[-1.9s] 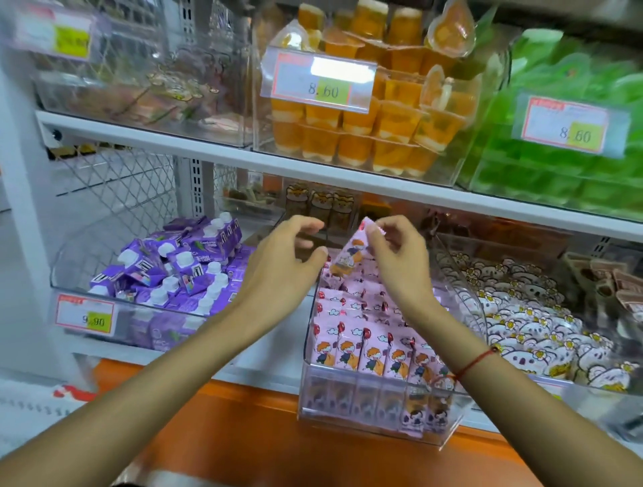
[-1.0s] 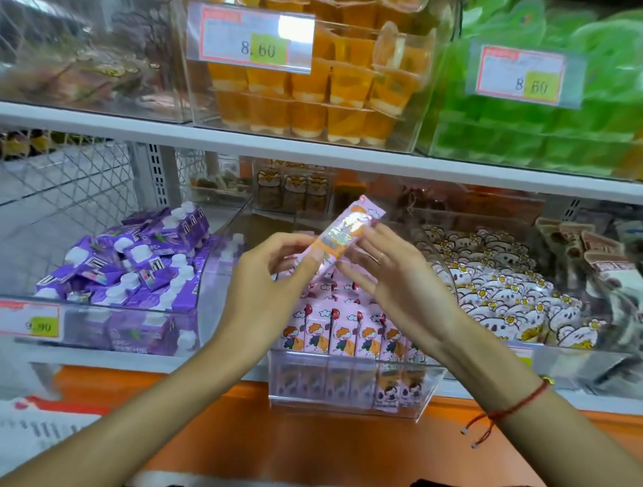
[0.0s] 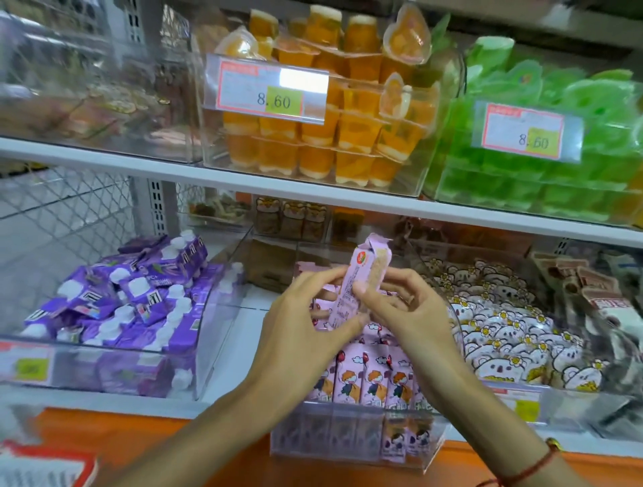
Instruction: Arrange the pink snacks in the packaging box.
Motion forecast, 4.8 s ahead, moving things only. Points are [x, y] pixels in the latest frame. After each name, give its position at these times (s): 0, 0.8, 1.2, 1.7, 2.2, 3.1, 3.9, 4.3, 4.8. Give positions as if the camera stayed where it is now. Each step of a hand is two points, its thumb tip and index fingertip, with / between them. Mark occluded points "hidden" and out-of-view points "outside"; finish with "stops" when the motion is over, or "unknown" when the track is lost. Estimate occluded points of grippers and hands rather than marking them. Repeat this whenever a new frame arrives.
pink cartoon snack bar: [360, 281] [354, 279] [349, 279] [347, 288] [303, 288] hidden hidden hidden hidden
pink cartoon snack bar: hidden hidden hidden hidden hidden hidden [359, 301] [352, 303] [352, 312]
left hand: [369, 311]/[359, 260] [344, 304]/[348, 277] [364, 293]/[358, 269] [336, 273]/[347, 266] [306, 287]/[309, 265] [291, 327]/[289, 311] [338, 310]/[337, 280] [360, 330]/[357, 286] [365, 345]/[353, 299]
right hand: [358, 288]/[366, 270] [350, 308]/[362, 253] [353, 312]/[358, 264] [351, 314]/[354, 283] [339, 347]/[341, 315] [295, 309]/[298, 289] [388, 270]/[378, 273] [394, 268]/[382, 273] [362, 296]/[350, 300]

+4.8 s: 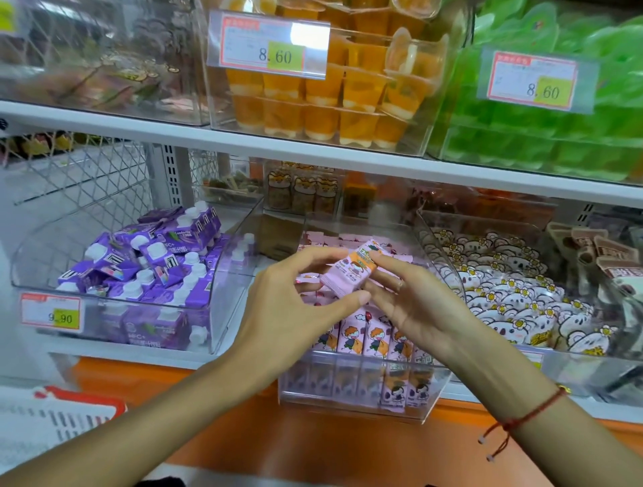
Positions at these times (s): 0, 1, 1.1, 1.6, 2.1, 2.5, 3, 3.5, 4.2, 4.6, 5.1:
pink cartoon snack bar: [354, 269] [360, 251] [355, 244] [363, 260] [340, 233] [317, 226] [286, 222] [283, 222] hidden hidden hidden
left hand: [365, 297]/[354, 255] [343, 280]/[350, 238] [340, 269]/[344, 227] [362, 272]/[364, 261] [347, 270]/[339, 231] [318, 238]/[283, 174] [283, 213]/[273, 191] [286, 215]/[279, 193] [291, 257]/[289, 236] [296, 295]/[300, 276] [286, 250]/[289, 223]
right hand: [365, 256]/[354, 260] [348, 254]/[354, 239] [353, 260]/[353, 234] [365, 245]/[360, 254] [354, 276]/[359, 222] [359, 239]/[351, 233] [329, 229]/[321, 250] [315, 284]/[308, 277] [321, 281]/[312, 271] [312, 281]/[304, 273] [356, 218]/[351, 223]

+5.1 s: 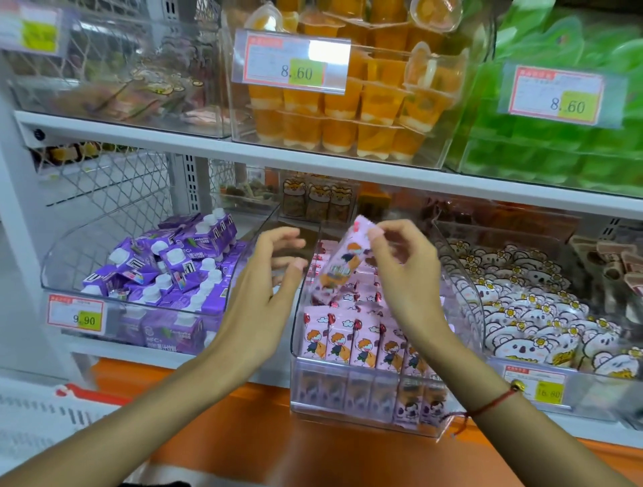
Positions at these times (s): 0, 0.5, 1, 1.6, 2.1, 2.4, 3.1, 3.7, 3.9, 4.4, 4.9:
pink cartoon snack bar: [344, 260] [370, 263] [370, 271] [375, 257] [365, 263] [369, 282] [335, 228] [325, 252] [319, 267] [320, 284] hidden
left hand: [302, 260]/[305, 233] [351, 278]/[364, 258] [381, 298]/[372, 245] [368, 275]/[385, 263] [354, 282]/[358, 242] [361, 277]/[363, 264] [344, 260]/[337, 227] [321, 251]/[326, 213] [314, 261]/[332, 231] [317, 282]/[310, 244] [310, 300]/[313, 279]
right hand: [372, 229]/[366, 235] [414, 233]/[394, 238] [386, 241]/[377, 241] [380, 253]/[370, 242] [372, 290]/[365, 243] [374, 258]/[370, 258] [346, 271]/[350, 246] [337, 289]/[343, 265] [331, 299]/[328, 283] [330, 289]/[320, 272] [314, 320]/[317, 308]

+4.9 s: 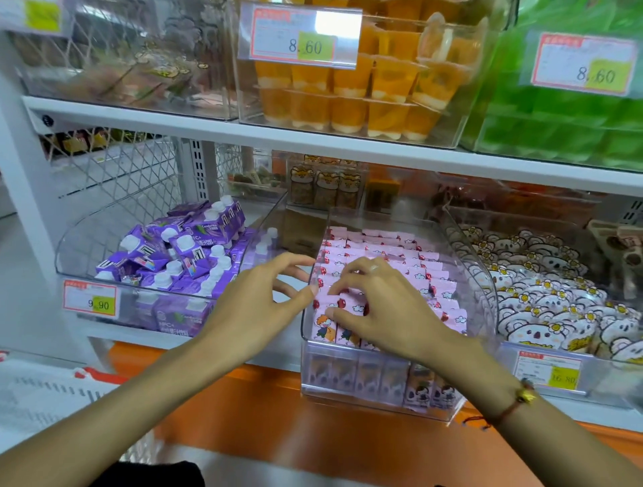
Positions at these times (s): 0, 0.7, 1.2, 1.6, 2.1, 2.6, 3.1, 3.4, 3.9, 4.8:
pink cartoon snack bar: hidden [364, 250] [391, 248] [399, 249] [370, 259] [362, 248] [375, 249] [378, 253] [377, 270] [336, 233]
left hand: [320, 284]/[323, 263] [358, 255]/[358, 242] [383, 275]/[382, 255] [402, 280]/[394, 243] [383, 285]/[373, 239] [351, 265]/[360, 238] [393, 293]/[368, 248] [363, 278]/[367, 242] [382, 267]/[386, 271] [342, 242]/[331, 194]
right hand: [324, 305]/[327, 293] [405, 223]/[385, 223] [401, 238]/[385, 226] [410, 241]/[401, 224] [376, 230]/[397, 234] [383, 240]/[370, 232] [384, 250]/[399, 224] [387, 253]/[392, 223] [382, 244]/[378, 239] [351, 278]/[351, 246]

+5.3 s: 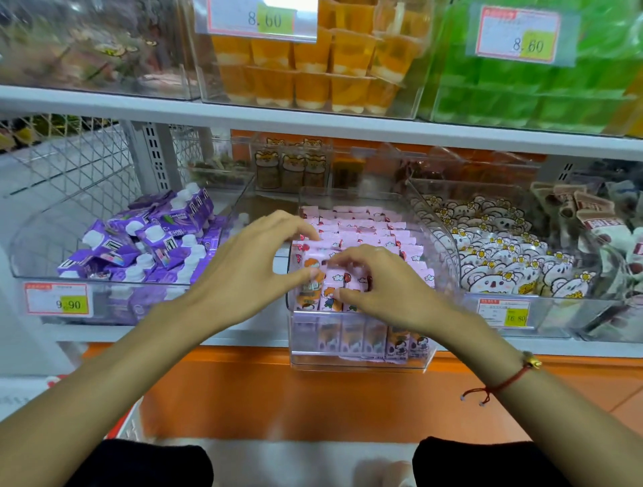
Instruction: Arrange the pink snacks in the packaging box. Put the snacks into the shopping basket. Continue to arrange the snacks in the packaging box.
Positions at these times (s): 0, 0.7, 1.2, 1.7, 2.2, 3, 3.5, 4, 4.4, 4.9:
pink cartoon snack bar: hidden hidden hidden [333, 182] [332, 221] [95, 209] outside outside outside outside
left hand: [320, 271]/[317, 240] [295, 251]/[297, 234] [299, 242]/[298, 236] [301, 237]/[292, 232] [332, 247]/[332, 205] [112, 225]/[130, 187] outside outside outside [169, 252]/[182, 251]
right hand: [332, 289]/[325, 257] [333, 240]/[320, 236] [323, 213]/[327, 215] [347, 166]/[347, 167] [368, 203]/[359, 198] [214, 207]/[206, 201] [63, 472]/[73, 486] outside outside [269, 310]/[267, 311]

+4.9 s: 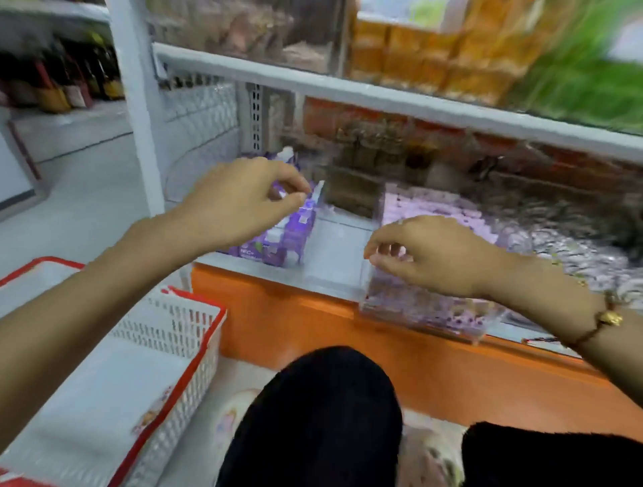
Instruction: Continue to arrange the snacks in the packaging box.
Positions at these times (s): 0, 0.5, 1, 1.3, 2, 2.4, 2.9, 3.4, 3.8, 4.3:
pink cartoon snack bar: hidden hidden hidden [423, 173] [433, 200] [436, 188] [455, 201] [443, 189] [436, 184] [435, 213]
left hand: [308, 196]/[313, 198] [394, 211]/[392, 194] [393, 208]/[394, 193] [393, 209]/[392, 194] [436, 217]/[435, 191] [444, 201]/[439, 183] [440, 216]/[450, 191] [432, 206]/[437, 176] [424, 204]/[438, 172] [436, 194]/[433, 202]
right hand: [369, 256]/[363, 258] [453, 231]/[450, 237] [400, 192]/[405, 194] [435, 153]/[438, 155] [466, 173]/[457, 179] [470, 169]/[447, 173] [456, 182]/[447, 186] [425, 201]/[439, 180] [440, 201]/[444, 170] [445, 190]/[435, 198]

